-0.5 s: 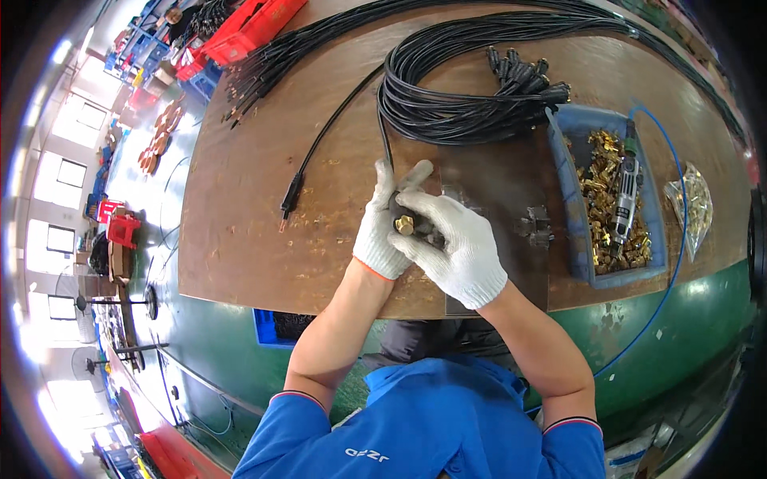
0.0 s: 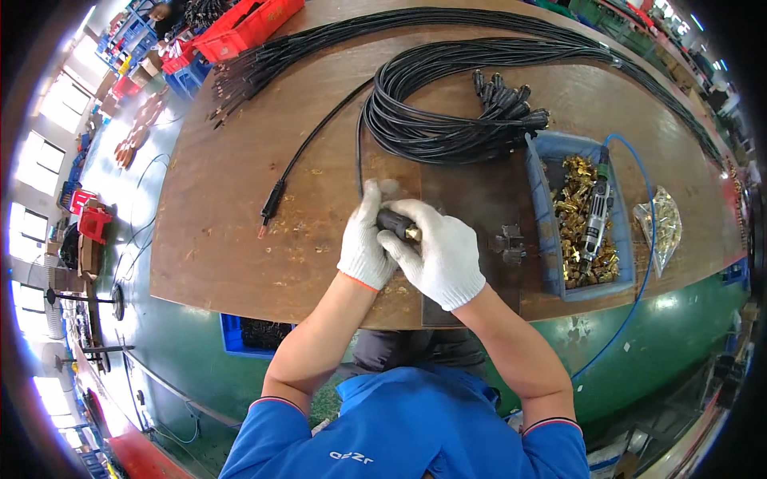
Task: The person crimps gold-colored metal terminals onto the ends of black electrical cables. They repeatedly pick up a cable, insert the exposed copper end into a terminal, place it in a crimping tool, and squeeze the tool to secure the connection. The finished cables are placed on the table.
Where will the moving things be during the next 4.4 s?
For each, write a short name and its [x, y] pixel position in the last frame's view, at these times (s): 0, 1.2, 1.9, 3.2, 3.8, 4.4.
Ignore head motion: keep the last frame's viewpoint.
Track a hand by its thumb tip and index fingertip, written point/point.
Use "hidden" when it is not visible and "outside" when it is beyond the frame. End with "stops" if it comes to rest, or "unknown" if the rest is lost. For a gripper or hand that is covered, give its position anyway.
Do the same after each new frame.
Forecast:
black electrical cable: [358, 150] [320, 122] [362, 134] [370, 153] [358, 152] [353, 139]
left hand: [365, 183]/[394, 186] [285, 197]/[264, 181] [387, 171]/[380, 163] [393, 246]/[401, 239] [412, 227]/[412, 220] [399, 222]/[401, 216]
right hand: [380, 242]/[397, 205] [530, 130]/[525, 124] [379, 230]/[404, 234] [406, 253]/[416, 252] [434, 246]/[443, 210] [521, 200]/[522, 195]

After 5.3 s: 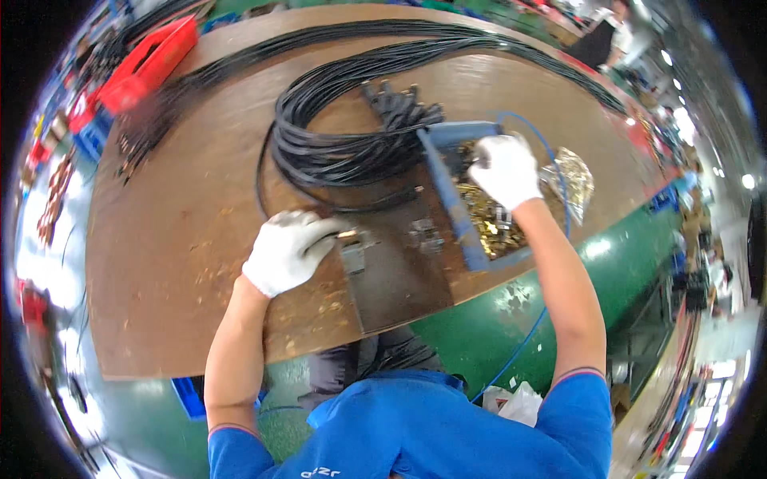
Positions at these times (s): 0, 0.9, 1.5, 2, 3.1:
black electrical cable: [260, 180] [260, 188] [258, 188] [256, 191] [266, 200]
gold metal terminal: hidden [372, 216] [371, 215] [353, 226] [360, 240]
pneumatic screwdriver with blue hose: [503, 216] [503, 216] [503, 216] [503, 216] [503, 173]
left hand: [331, 241]/[340, 228] [327, 235]/[345, 211] [326, 233]/[347, 210] [333, 241]/[336, 224] [338, 251]/[334, 247]
right hand: [478, 164]/[482, 156] [385, 208]/[370, 205] [382, 206]/[370, 204] [360, 220]/[358, 220] [499, 183]/[517, 156]

